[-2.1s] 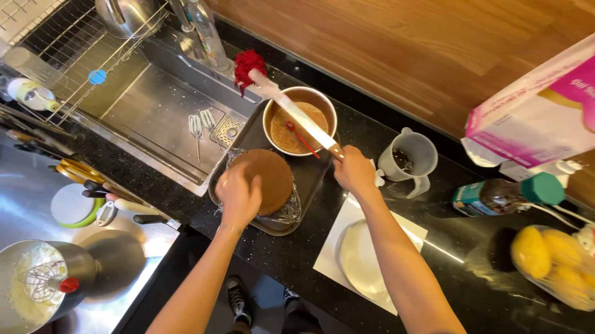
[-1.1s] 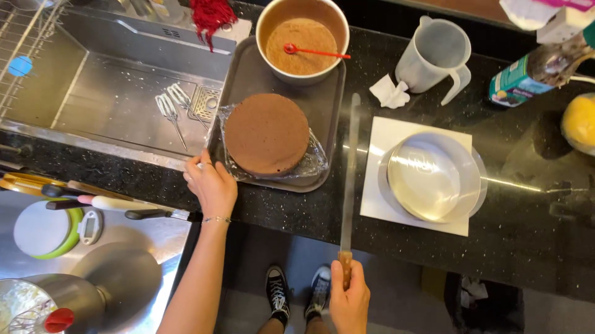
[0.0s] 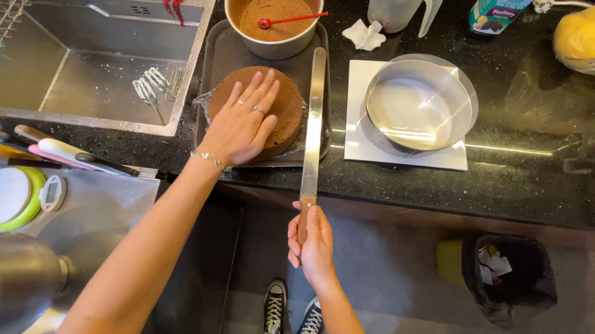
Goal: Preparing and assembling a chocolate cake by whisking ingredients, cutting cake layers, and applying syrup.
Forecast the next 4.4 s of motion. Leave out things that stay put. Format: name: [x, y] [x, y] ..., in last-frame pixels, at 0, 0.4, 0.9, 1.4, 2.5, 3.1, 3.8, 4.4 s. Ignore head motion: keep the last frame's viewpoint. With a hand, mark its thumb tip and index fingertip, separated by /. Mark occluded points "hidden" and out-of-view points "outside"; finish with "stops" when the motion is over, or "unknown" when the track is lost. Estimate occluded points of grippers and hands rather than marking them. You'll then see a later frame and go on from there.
long cake knife with wooden handle: [312, 144] [312, 141] [312, 144] [311, 143] [300, 148] [295, 167] [290, 149] [281, 170]
right hand: [312, 207]/[293, 205] [314, 204]/[293, 203] [315, 204]/[294, 203] [316, 204]/[294, 203] [302, 205]/[281, 209] [296, 234]/[274, 239] [290, 206]/[272, 215] [278, 231]/[260, 238]

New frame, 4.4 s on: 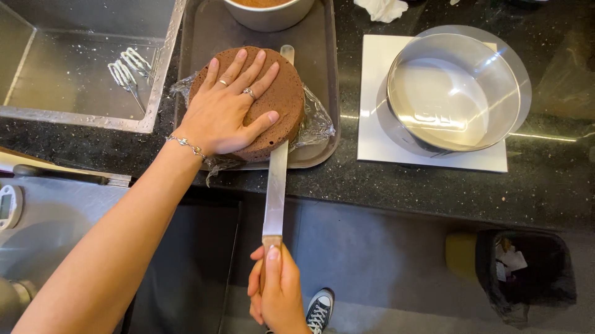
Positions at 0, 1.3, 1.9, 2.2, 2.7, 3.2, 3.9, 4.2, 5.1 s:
long cake knife with wooden handle: [277, 174] [249, 167] [248, 184] [247, 184] [247, 169] [249, 173] [243, 163] [239, 184] [224, 184]
chocolate sponge cake, porous upper layer: [247, 101] [236, 100] [240, 100] [241, 99] [238, 96] [240, 99] [242, 99] [241, 102] [235, 99]
left hand: [276, 116]/[277, 66] [266, 111]/[265, 62] [250, 79]/[238, 30] [240, 77]/[222, 52] [233, 76]/[208, 33] [262, 90]/[256, 45] [261, 94]/[255, 49] [261, 97]/[255, 51] [257, 94]/[250, 48]
right hand: [274, 250]/[254, 258] [249, 222]/[230, 231] [251, 257]/[229, 264] [246, 254]/[230, 251] [245, 231]/[228, 235] [250, 240]/[233, 245] [239, 220]/[223, 225] [236, 252]/[217, 263] [220, 256]/[203, 266]

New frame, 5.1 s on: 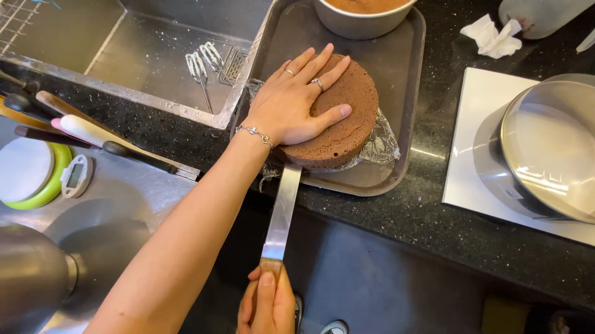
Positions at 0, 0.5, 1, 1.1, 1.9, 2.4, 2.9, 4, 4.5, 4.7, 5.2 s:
long cake knife with wooden handle: [286, 195] [280, 158] [289, 188] [283, 192] [262, 165] [256, 190] [248, 179] [294, 149] [317, 134] [417, 117] [425, 78]
chocolate sponge cake, porous upper layer: [321, 109] [319, 97] [323, 110] [321, 113] [322, 107] [321, 111] [322, 111] [301, 119] [302, 111] [308, 104] [357, 41]
left hand: [348, 109]/[349, 60] [345, 97]/[346, 50] [294, 83]/[278, 55] [289, 85]/[282, 61] [280, 86]/[282, 68] [275, 84]/[273, 61] [275, 88]/[275, 67] [212, 55]/[244, 53] [235, 118]/[221, 103] [290, 115]/[250, 105] [352, 56]/[302, 41]
right hand: [271, 273]/[249, 279] [268, 207]/[248, 213] [284, 252]/[261, 258] [283, 256]/[259, 261] [260, 223]/[239, 228] [250, 259]/[229, 264] [246, 243]/[225, 247] unknown

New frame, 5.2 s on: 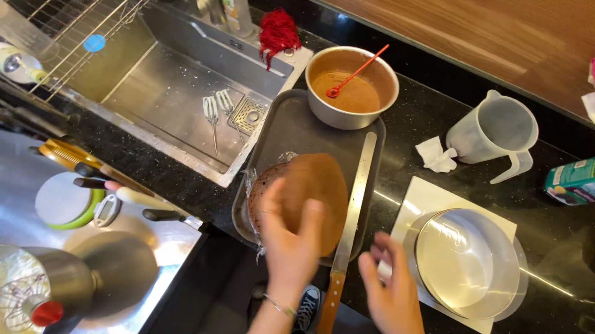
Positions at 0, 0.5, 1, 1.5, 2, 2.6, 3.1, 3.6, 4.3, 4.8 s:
chocolate sponge cake, porous upper layer: [314, 202] [381, 215] [386, 209] [386, 214] [384, 211] [320, 196] [277, 195] stops
chocolate sponge layer with cracked crust: [265, 197] [290, 206] [301, 205] [314, 216] [262, 209] [232, 191] [233, 183] [333, 190] [333, 198] [348, 211]
clear plastic wrap: [254, 190] [289, 163] [295, 160] [304, 196] [252, 269] [226, 264] [226, 257] [337, 178] [338, 184] [290, 132]
left hand: [312, 206]/[285, 182] [279, 229]/[247, 206] [300, 212]/[275, 193] [322, 242]/[299, 213] [251, 219]/[226, 191] [204, 205]/[192, 188] [208, 198]/[191, 173] [321, 249]/[352, 184] [339, 194]/[339, 191] [242, 62]/[241, 68]
right hand: [366, 259]/[376, 241] [384, 223]/[405, 211] [385, 219]/[409, 204] [389, 226]/[410, 210] [389, 221]/[409, 202] [322, 198]/[332, 180] [335, 189]/[367, 166] [391, 209]/[365, 179] [350, 217]/[347, 196] [370, 240]/[368, 209]

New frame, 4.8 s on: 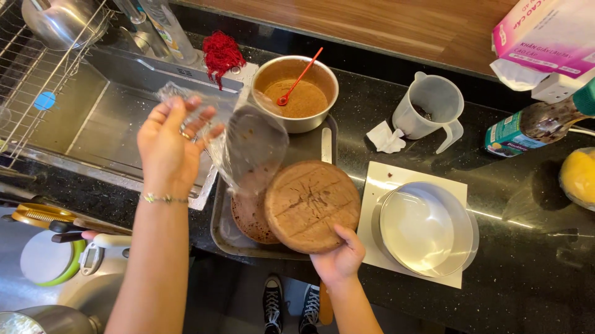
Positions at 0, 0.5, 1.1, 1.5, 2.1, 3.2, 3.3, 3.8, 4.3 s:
chocolate sponge layer with cracked crust: [312, 206] [328, 210] [346, 212] [381, 214] [498, 180] [431, 228] [427, 227] [434, 230] [427, 230]
clear plastic wrap: [244, 148] [247, 109] [280, 73] [287, 92] stops
left hand: [182, 100]/[182, 105] [234, 64]/[230, 69] [293, 36]/[283, 35] [315, 103]/[310, 95] [425, 172]/[421, 150] [425, 217]/[408, 200] [423, 217]/[406, 204] [422, 254]/[433, 213] [424, 270]/[438, 216]
right hand: [335, 227]/[332, 200] [352, 235]/[349, 204] [374, 241]/[367, 207] [414, 253]/[406, 216] [591, 206]/[562, 171] [452, 230]/[464, 219] [449, 232]/[460, 223] [505, 232]/[512, 221] [476, 252]/[481, 244]

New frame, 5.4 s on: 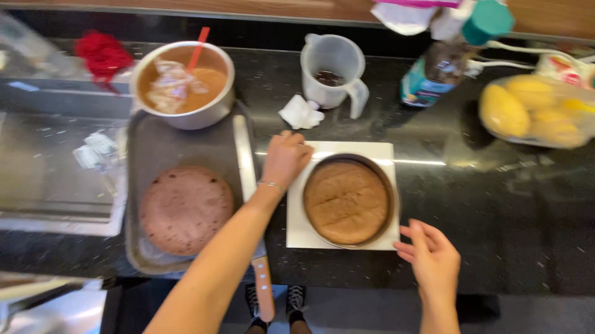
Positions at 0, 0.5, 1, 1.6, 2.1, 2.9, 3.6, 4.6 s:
long cake knife with wooden handle: [249, 190] [249, 190] [249, 190] [249, 190] [249, 190] [257, 217] [256, 224] [260, 224]
chocolate sponge cake, porous upper layer: [186, 210] [186, 210] [186, 210] [186, 210] [186, 210] [198, 206] [193, 213] [208, 214]
left hand: [309, 147]/[304, 156] [353, 264]/[349, 262] outside [462, 328]/[464, 315] [214, 256]/[185, 232] [153, 215]/[134, 196] [161, 231]/[135, 223] [219, 227]/[215, 192]
right hand: [414, 225]/[410, 223] [380, 258]/[364, 249] outside/[441, 320] outside/[513, 327] [323, 317]/[317, 314] [260, 275]/[253, 294] [254, 290]/[245, 303] [250, 291]/[238, 300]

